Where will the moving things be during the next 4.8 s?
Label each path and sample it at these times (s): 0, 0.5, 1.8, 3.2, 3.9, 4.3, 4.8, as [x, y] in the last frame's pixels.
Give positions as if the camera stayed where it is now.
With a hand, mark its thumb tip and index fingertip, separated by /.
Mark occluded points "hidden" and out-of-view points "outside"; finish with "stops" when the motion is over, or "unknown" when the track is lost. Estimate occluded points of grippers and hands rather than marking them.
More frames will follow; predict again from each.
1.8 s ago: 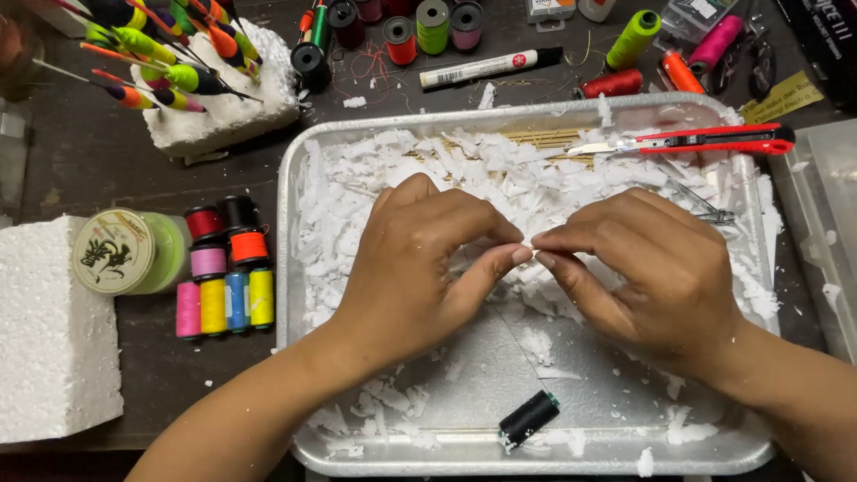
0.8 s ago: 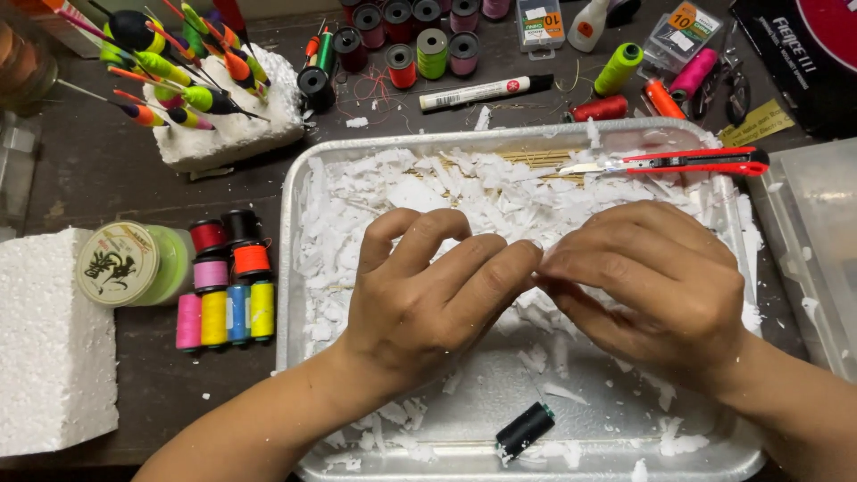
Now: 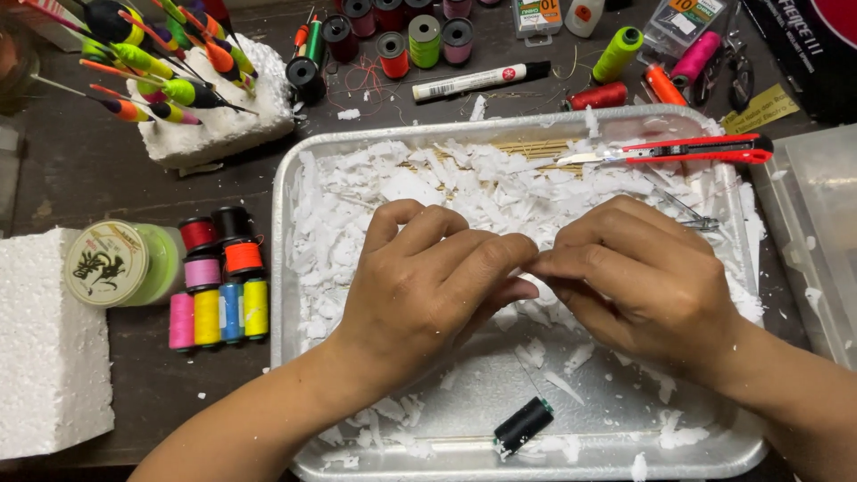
white foam fishing float on a bamboo stick: [517, 272] [500, 257] [505, 255] [508, 270] stops
left hand: [541, 282]/[521, 251] [514, 267]/[507, 235] [515, 265]/[500, 246] [514, 248]/[507, 248] [497, 233]/[524, 244] [497, 245]/[519, 238] [502, 244]/[517, 238]
right hand: [540, 267]/[543, 264] [539, 255]/[529, 244] [536, 254]/[540, 249] [539, 261]/[536, 249] [532, 267]/[539, 257] [536, 270]/[543, 260] [530, 268]/[536, 259]

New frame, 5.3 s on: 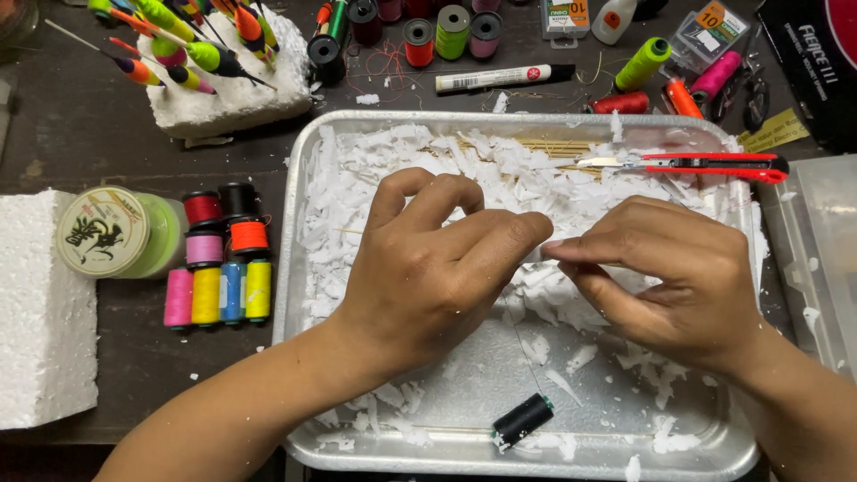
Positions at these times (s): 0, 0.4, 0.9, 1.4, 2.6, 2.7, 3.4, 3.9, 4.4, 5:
white foam fishing float on a bamboo stick: [532, 254] [534, 250] [545, 195] [536, 202] hidden hidden [530, 211] [536, 194] [538, 176] [573, 160]
black thread spool with green core: [524, 419] [524, 419] [524, 419] [525, 404] [519, 407] [527, 408] [541, 412] stops
left hand: [508, 216]/[536, 224] [518, 213]/[535, 230] [529, 240]/[483, 229] [519, 222]/[534, 221] [559, 161]/[557, 181] [560, 150]/[552, 175] [533, 161]/[535, 178] [509, 199]/[519, 214] [561, 276]/[570, 265] [558, 279]/[569, 275]
right hand: [564, 258]/[550, 248] [575, 257]/[557, 241] [613, 215]/[600, 203] [597, 222]/[577, 209] [561, 254]/[541, 237] [558, 257]/[539, 237] [565, 224]/[552, 222] [595, 206]/[571, 201] [603, 192]/[587, 189] [626, 184]/[617, 175]

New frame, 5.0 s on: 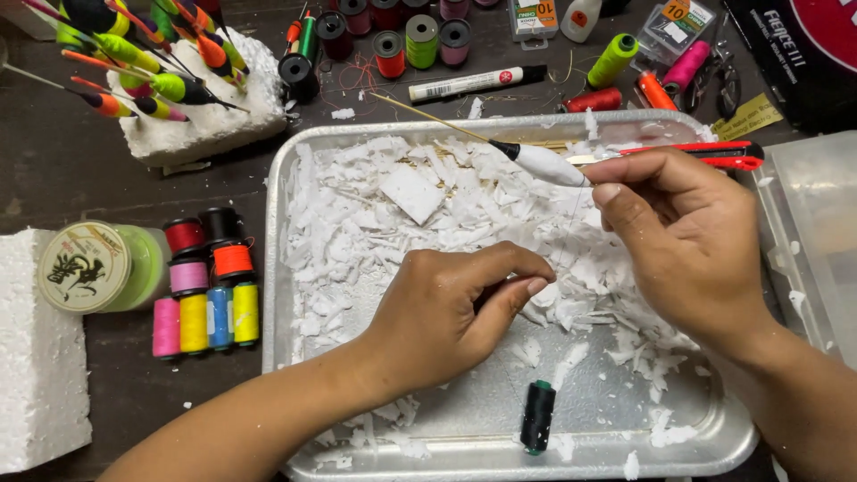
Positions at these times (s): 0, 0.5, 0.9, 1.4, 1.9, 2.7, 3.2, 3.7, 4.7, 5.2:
white foam fishing float on a bamboo stick: [546, 165] [557, 161] [560, 150] [555, 154] [546, 162] [506, 213] [495, 221] [496, 224] [507, 204] [513, 200]
left hand: [537, 286]/[548, 281] [531, 277]/[543, 273] [530, 282]/[542, 274] [524, 272]/[535, 271] [508, 267]/[517, 270] [515, 240]/[489, 239] [508, 234]/[465, 272] [511, 239]/[511, 246] [525, 269]/[549, 281] [537, 288]/[547, 290]
right hand: [600, 185]/[591, 176] [608, 184]/[597, 177] [607, 182]/[611, 178] [603, 183]/[600, 189] [597, 187]/[596, 194] [564, 227]/[565, 234] [555, 236]/[573, 223] [548, 237]/[546, 225] [564, 209]/[553, 205] [572, 207]/[560, 200]

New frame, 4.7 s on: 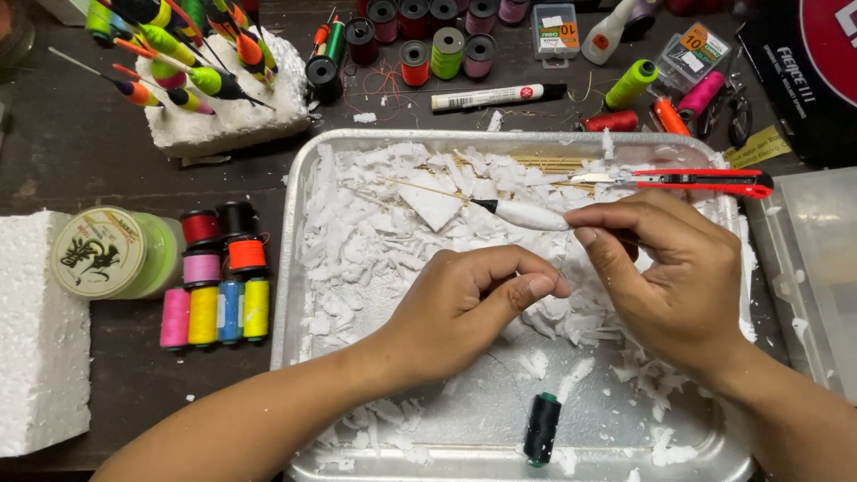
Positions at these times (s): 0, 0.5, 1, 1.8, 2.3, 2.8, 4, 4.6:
white foam fishing float on a bamboo stick: [528, 216] [534, 213] [539, 216] [530, 228] [531, 224] [524, 224] [509, 226] [522, 233]
left hand: [548, 280]/[567, 293] [556, 300]/[564, 302] [550, 280]/[551, 289] [541, 274]/[534, 282] [547, 278]/[531, 289] [540, 271]/[531, 261] [530, 254]/[527, 254] [537, 264]/[495, 285]
right hand: [585, 225]/[573, 220] [592, 223]/[580, 216] [592, 228]/[578, 224] [581, 239]/[563, 261] [585, 235]/[558, 269] [584, 237]/[554, 275] [575, 263]/[558, 248] [574, 260]/[574, 269]

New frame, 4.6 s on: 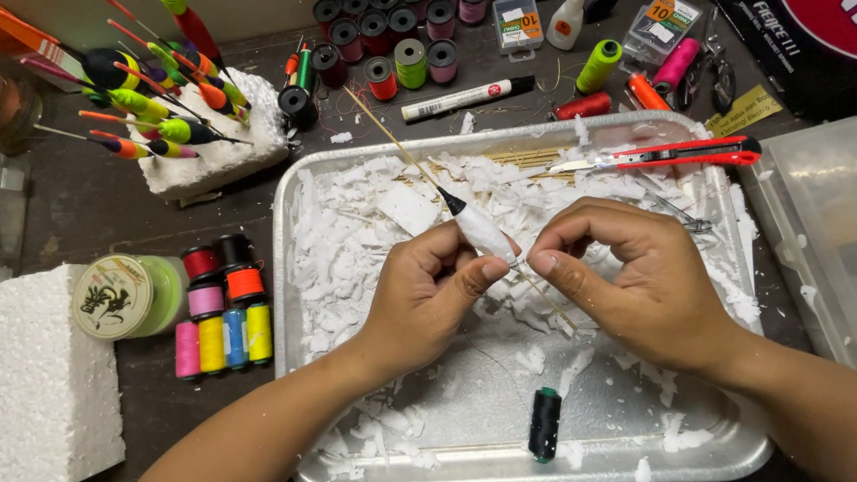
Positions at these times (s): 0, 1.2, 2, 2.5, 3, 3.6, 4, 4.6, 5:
white foam fishing float on a bamboo stick: [483, 233] [444, 213] [423, 216] [452, 240] [440, 243] [449, 228] [465, 247] [470, 252] [470, 253]
metal nail clipper: [688, 224] [688, 224] [655, 208] [644, 181] [650, 175] [563, 236] [558, 243] [560, 256] [552, 263]
left hand: [501, 262]/[465, 287] [467, 244]/[472, 240] [448, 238]/[456, 255] [469, 257]/[489, 268] [460, 261]/[481, 269] [473, 250]/[479, 260] [489, 273]/[464, 295] [495, 278]/[476, 289] [495, 280]/[481, 286]
right hand: [534, 255]/[539, 263] outside/[839, 173] [676, 219]/[670, 199] [664, 204]/[677, 168] [605, 218]/[615, 125] [583, 274]/[597, 180] [569, 293]/[598, 201] [571, 304]/[621, 217] [569, 313]/[626, 231]

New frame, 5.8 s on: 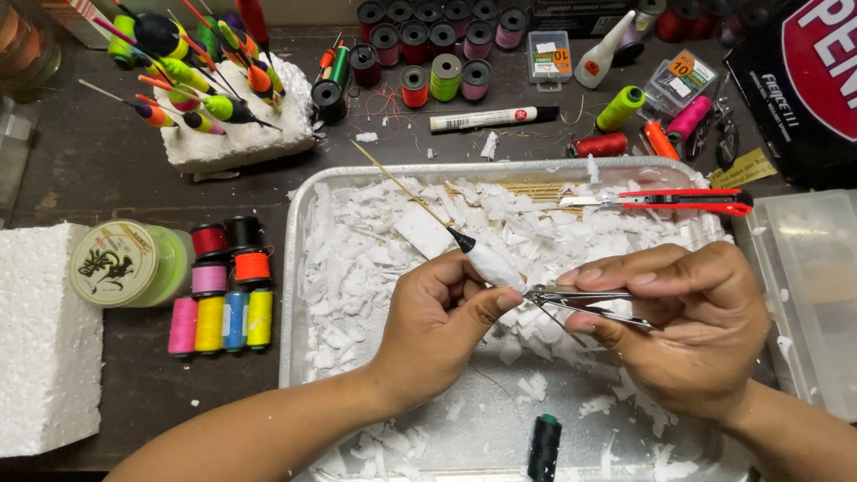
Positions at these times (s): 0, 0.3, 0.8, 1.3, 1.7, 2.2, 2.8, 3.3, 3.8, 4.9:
white foam fishing float on a bamboo stick: [494, 266] [485, 256] [470, 249] [469, 246] [469, 248] [488, 232] [485, 239] [487, 244] [488, 245] [488, 260]
metal nail clipper: [580, 299] [658, 244] [665, 240] [676, 238] [688, 235] stops
left hand: [516, 297]/[497, 305] [506, 283]/[492, 294] [492, 277]/[489, 285] [492, 271]/[484, 281] [495, 272]/[488, 276] [507, 283]/[515, 280] [509, 285]/[516, 278] [510, 285]/[516, 279] [508, 284]/[517, 278] [515, 292]/[519, 261]
right hand: [570, 333]/[651, 288] [641, 280]/[717, 204] [682, 264]/[670, 218] [659, 242]/[642, 231] [535, 286]/[545, 278] [546, 264]/[557, 260] [555, 272]/[555, 267] [561, 270]/[559, 271] [567, 278]/[557, 282] [564, 281]/[561, 333]

